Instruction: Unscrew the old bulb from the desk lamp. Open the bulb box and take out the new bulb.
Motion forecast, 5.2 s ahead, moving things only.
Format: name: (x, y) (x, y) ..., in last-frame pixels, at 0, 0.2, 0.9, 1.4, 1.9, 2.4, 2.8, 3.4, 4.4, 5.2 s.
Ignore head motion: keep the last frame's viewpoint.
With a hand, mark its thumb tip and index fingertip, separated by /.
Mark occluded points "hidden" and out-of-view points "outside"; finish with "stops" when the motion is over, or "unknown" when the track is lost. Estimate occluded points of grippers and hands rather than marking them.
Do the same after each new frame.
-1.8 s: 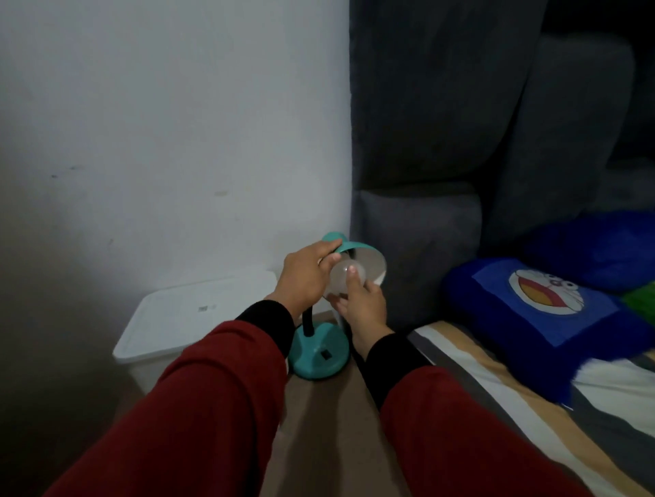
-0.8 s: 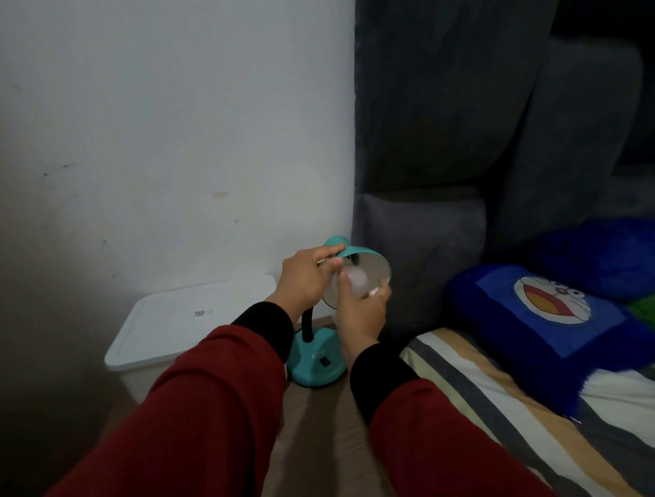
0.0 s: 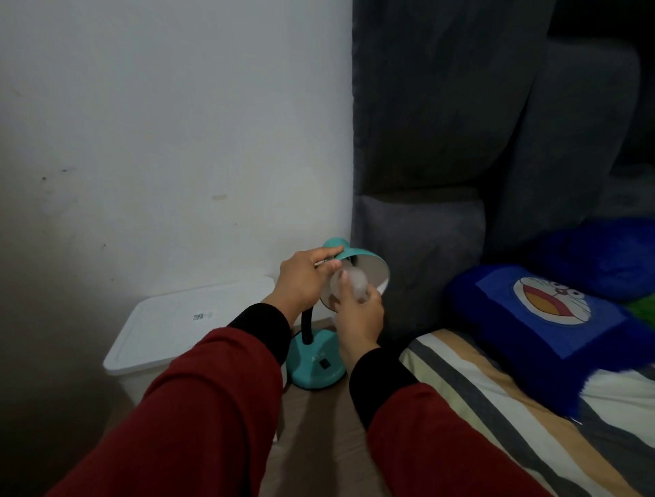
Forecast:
white light bulb: (351, 282) (355, 282) (357, 282) (355, 285) (361, 297) (348, 334) (315, 391) (306, 419) hidden (302, 431)
blue and white bulb box: (262, 418) (262, 418) (262, 418) (262, 418) (262, 418) (262, 418) (262, 418) (253, 410) (247, 411) (244, 414)
left hand: (338, 260)/(341, 246) (339, 260)/(342, 246) (340, 262)/(343, 247) (340, 261)/(342, 246) (337, 259)/(335, 240) (279, 346)/(273, 325) (254, 410)/(249, 385) (251, 406)/(246, 381) (247, 407)/(221, 383) (256, 411)/(215, 343)
right hand: (336, 274)/(363, 276) (337, 277)/(370, 274) (335, 285)/(372, 264) (337, 286)/(363, 266) (344, 310)/(371, 270) (346, 358)/(343, 315) (319, 411)/(310, 373) (309, 444)/(300, 404) (268, 414)/(265, 378) (247, 393)/(244, 367)

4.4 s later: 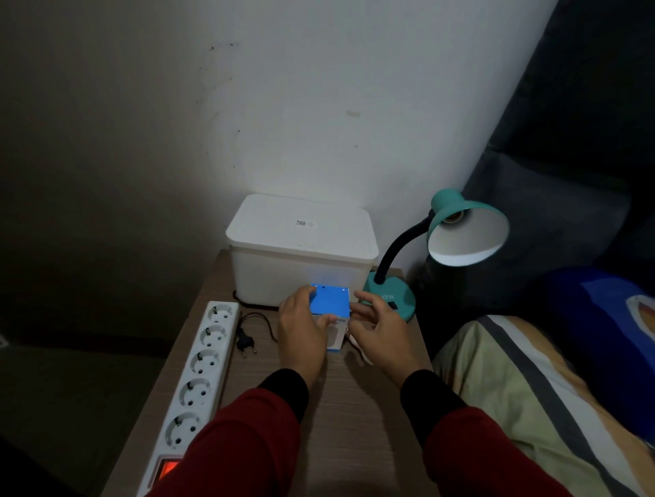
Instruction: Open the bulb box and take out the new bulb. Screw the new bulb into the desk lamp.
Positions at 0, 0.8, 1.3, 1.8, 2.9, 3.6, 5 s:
white light bulb: hidden (326, 302) (324, 303) (335, 296) (391, 291) (381, 296) (458, 237)
blue and white bulb box: (330, 316) (328, 314) (325, 314) (327, 316) (328, 325) (327, 323) (377, 328)
left hand: (330, 312)/(312, 284) (339, 317)/(319, 249) (336, 320)/(317, 250) (336, 319)/(318, 250) (316, 309)/(319, 300) (310, 325)/(336, 295) (446, 216)/(456, 201)
right hand: (352, 323)/(354, 294) (334, 300)/(334, 279) (326, 310)/(327, 285) (333, 302)/(343, 269) (385, 285)/(390, 268) (372, 292)/(379, 277) (443, 237)/(476, 230)

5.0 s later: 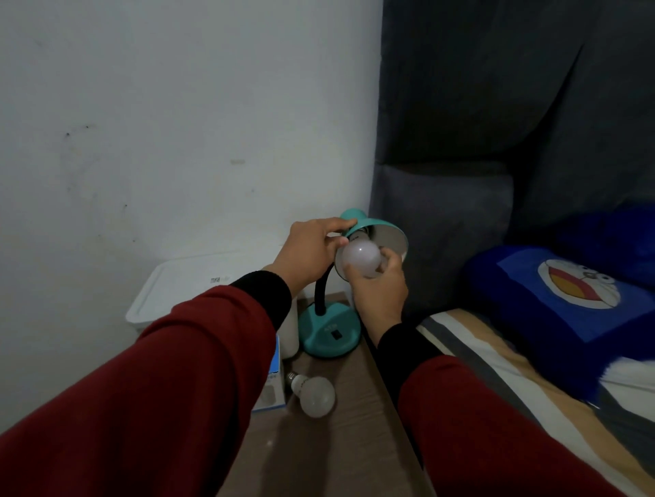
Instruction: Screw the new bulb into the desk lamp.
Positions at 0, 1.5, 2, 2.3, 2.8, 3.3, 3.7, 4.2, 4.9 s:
right hand: (347, 260)/(379, 243) (354, 258)/(384, 242) (358, 245)/(379, 256) (362, 245)/(384, 253) (361, 249)/(383, 251) (354, 254)/(385, 242) (362, 245)/(383, 247) (353, 253)/(386, 242) (362, 246)/(386, 242)

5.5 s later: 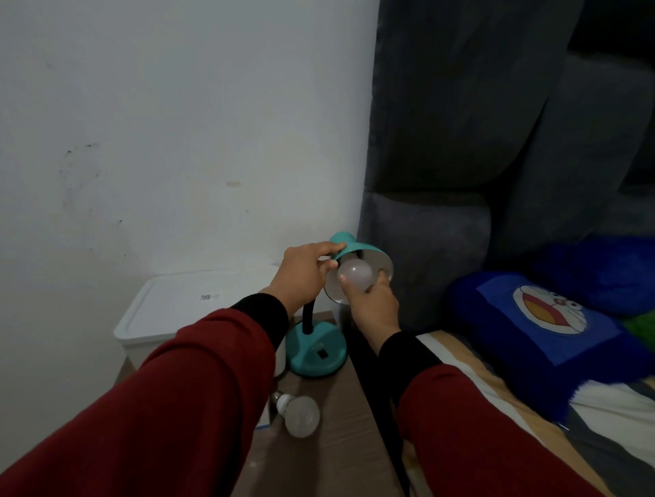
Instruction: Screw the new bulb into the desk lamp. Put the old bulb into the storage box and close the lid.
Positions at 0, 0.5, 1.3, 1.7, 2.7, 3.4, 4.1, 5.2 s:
white light bulb: (298, 415) (298, 415) (298, 415) (298, 415) (298, 415) (298, 415) (298, 415) (297, 400)
white storage box lid: (204, 297) (204, 297) (204, 297) (207, 297) (217, 339) (251, 483) outside outside
left hand: (332, 261)/(341, 242) (275, 294)/(266, 273) (156, 338)/(135, 300) (157, 337)/(137, 306) (134, 411)/(109, 368) outside outside (160, 444)/(141, 433)
right hand: (344, 276)/(382, 267) (347, 313)/(364, 301) (240, 332)/(253, 287) (243, 325)/(257, 303) (259, 390)/(283, 351) outside outside (294, 416)/(305, 375)

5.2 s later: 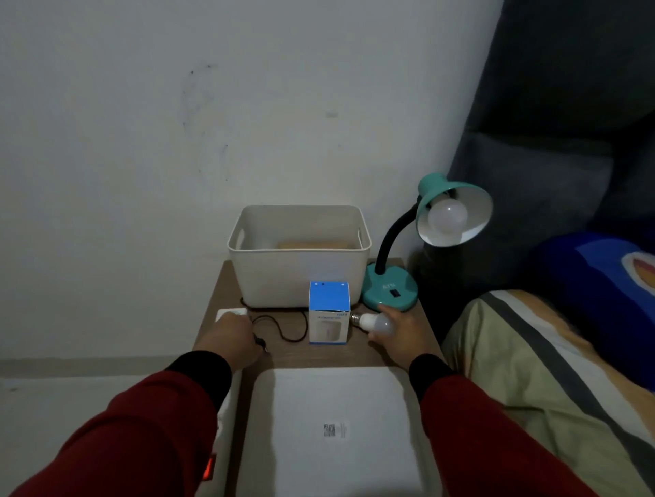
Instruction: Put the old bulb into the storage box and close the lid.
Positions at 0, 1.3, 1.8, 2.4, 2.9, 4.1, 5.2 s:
white light bulb: (376, 325) (314, 234) (314, 243) (317, 235) (317, 235) (317, 235) hidden
white storage box lid: (336, 431) (336, 431) (336, 431) (336, 431) (336, 431) (339, 411) (299, 219)
left hand: (262, 338)/(244, 328) (271, 242)/(262, 237) (276, 247)/(266, 238) (262, 216)/(256, 208) (265, 294)/(244, 285) (315, 468)/(278, 425) (274, 230)/(241, 224)
right hand: (371, 338)/(381, 306) (313, 244)/(316, 225) (314, 251)/(318, 224) (336, 228)/(356, 218) (360, 313)/(382, 296) (376, 459)/(404, 405) (330, 239)/(359, 218)

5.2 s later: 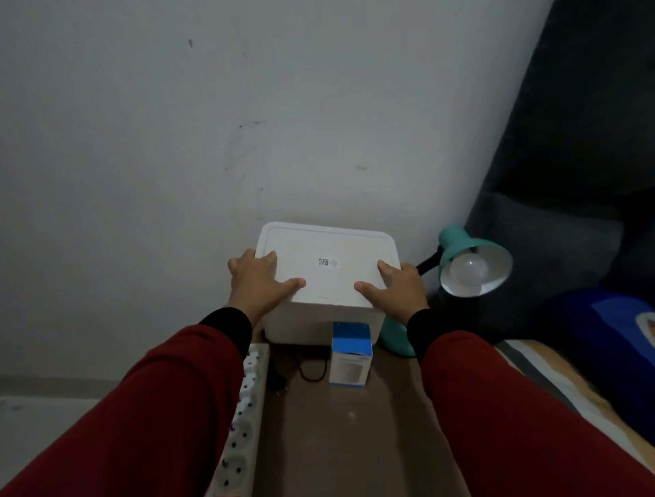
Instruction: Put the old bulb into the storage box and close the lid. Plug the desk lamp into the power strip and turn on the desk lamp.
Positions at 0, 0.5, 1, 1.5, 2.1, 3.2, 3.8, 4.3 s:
black lamp plug: (277, 382) (277, 382) (277, 382) (277, 382) (277, 382) (282, 378) (253, 393) (237, 426)
left hand: (309, 277)/(274, 265) (304, 273)/(276, 267) (302, 271)/(278, 269) (277, 274)/(261, 271) (235, 304)/(220, 305) (238, 405)/(232, 381) (224, 429)/(225, 400) (221, 451)/(221, 419)
right hand: (358, 286)/(384, 265) (349, 277)/(372, 273) (351, 276)/(372, 270) (372, 279)/(382, 279) (328, 316)/(337, 320) (276, 385)/(288, 366) (245, 409)/(254, 361) (231, 436)/(229, 417)

